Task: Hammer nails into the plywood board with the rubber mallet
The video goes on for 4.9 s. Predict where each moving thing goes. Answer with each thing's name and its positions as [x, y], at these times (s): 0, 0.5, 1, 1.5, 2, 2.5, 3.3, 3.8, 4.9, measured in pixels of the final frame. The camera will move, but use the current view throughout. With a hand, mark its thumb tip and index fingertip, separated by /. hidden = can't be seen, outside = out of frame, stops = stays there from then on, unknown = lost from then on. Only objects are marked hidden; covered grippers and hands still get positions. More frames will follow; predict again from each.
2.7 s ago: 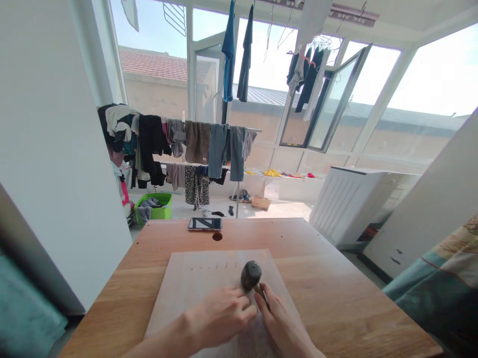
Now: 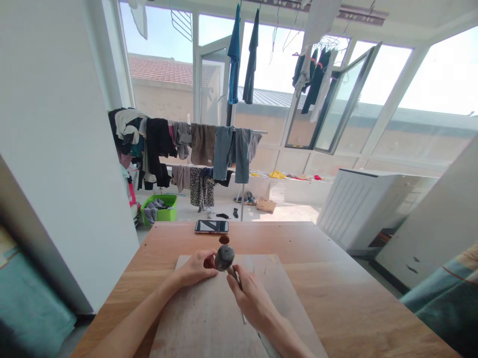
rubber mallet: [225, 260] [231, 264] [253, 282] [253, 281] [254, 281] [253, 281] [216, 258] [213, 262] [252, 284]
small metal nail: [243, 314] [243, 314] [240, 303] [237, 291] [209, 269] stops
right hand: [231, 275]/[228, 281] [237, 281]/[236, 289] [261, 300]/[255, 298] [260, 300]/[256, 293] [259, 302]/[258, 291] [260, 301]/[257, 293] [222, 273]/[220, 279] [221, 277]/[218, 282] [260, 304]/[254, 300]

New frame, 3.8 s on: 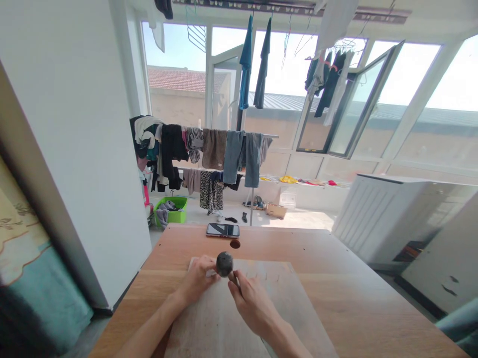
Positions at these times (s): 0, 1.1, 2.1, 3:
rubber mallet: [225, 266] [263, 291] [264, 292] [223, 260]
left hand: [218, 275]/[224, 274] [258, 330]/[260, 334] [211, 272]/[213, 273] [212, 274]/[214, 268]
right hand: [233, 281]/[230, 285] [273, 313]/[266, 307] [273, 312]/[267, 310] [228, 278]/[227, 284]

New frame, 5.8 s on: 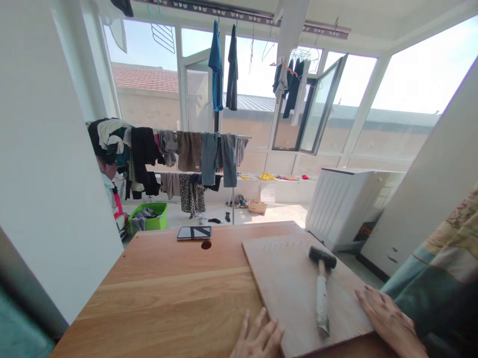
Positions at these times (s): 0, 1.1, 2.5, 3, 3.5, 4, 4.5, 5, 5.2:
rubber mallet: [322, 266] [322, 266] [322, 266] [268, 264] [266, 264] [258, 264] [253, 259] stops
plywood board: [302, 280] [225, 287] [230, 280] [231, 277] [227, 279] [221, 282] [218, 276] stops
left hand: [274, 356]/[281, 328] [179, 326]/[179, 314] [205, 265]/[207, 252] [207, 267]/[208, 251] [204, 260]/[205, 249] [200, 261]/[203, 247] [198, 252]/[201, 244] [194, 250]/[202, 245] [194, 247]/[202, 245]
right hand: [376, 309]/[357, 294] [264, 294]/[264, 277] [259, 274]/[261, 256] [262, 254]/[265, 247] [263, 256]/[266, 249] [259, 256]/[263, 249] [255, 234]/[258, 229] [242, 233]/[239, 224] [246, 237]/[240, 228]

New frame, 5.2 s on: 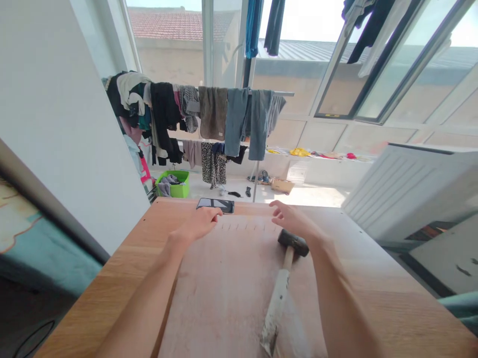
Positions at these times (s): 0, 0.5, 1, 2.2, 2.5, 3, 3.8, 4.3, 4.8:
bunch of metal nails: hidden hidden hidden hidden [225, 220] [225, 220] [228, 222] [231, 220] [235, 224]
bunch of metal nails: hidden hidden hidden hidden [266, 219] [264, 221] [256, 223] [255, 218] [247, 223]
left hand: [213, 222]/[221, 221] [216, 218]/[226, 217] [218, 222]/[226, 219] [219, 223]/[228, 222] [219, 224]/[229, 223] [224, 223]/[231, 223] [226, 225]/[235, 221] [233, 221]/[238, 220] [234, 226]/[244, 225]
right hand: [275, 219]/[268, 207] [276, 224]/[270, 213] [275, 219]/[267, 210] [270, 222]/[261, 214] [270, 225]/[259, 216] [267, 226]/[261, 227] [259, 226]/[249, 221] [258, 222]/[248, 217] [251, 225]/[240, 223]

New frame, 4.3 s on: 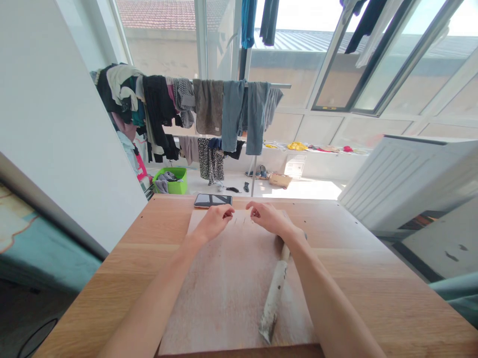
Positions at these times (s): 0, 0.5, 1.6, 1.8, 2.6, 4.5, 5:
plywood board: [239, 263] [239, 263] [239, 263] [239, 263] [239, 263] [176, 266] [194, 262]
bunch of metal nails: [229, 215] [234, 219] [232, 223] [234, 226] [234, 250] stops
bunch of metal nails: [252, 213] [245, 218] [245, 225] [240, 227] [243, 250] stops
left hand: [230, 216]/[236, 215] [232, 221]/[242, 220] [235, 232]/[238, 224] [236, 234]/[241, 224] [233, 235]/[237, 222] [61, 317]/[66, 296] [96, 310]/[99, 298]
right hand: [256, 217]/[246, 211] [249, 220]/[238, 218] [247, 225]/[242, 221] [242, 231]/[237, 228] [240, 230]/[235, 222] unknown

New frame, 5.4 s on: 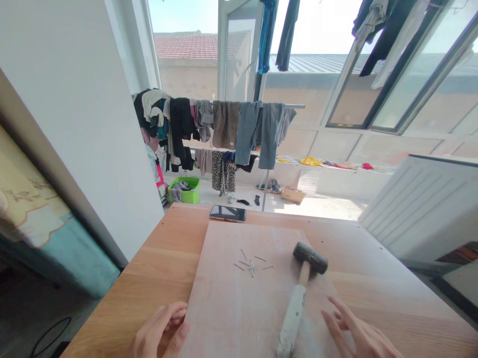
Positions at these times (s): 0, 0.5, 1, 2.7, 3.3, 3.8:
rubber mallet: [306, 267] [306, 267] [309, 262] hidden [313, 251] [316, 229]
plywood board: [230, 274] [257, 276] stops

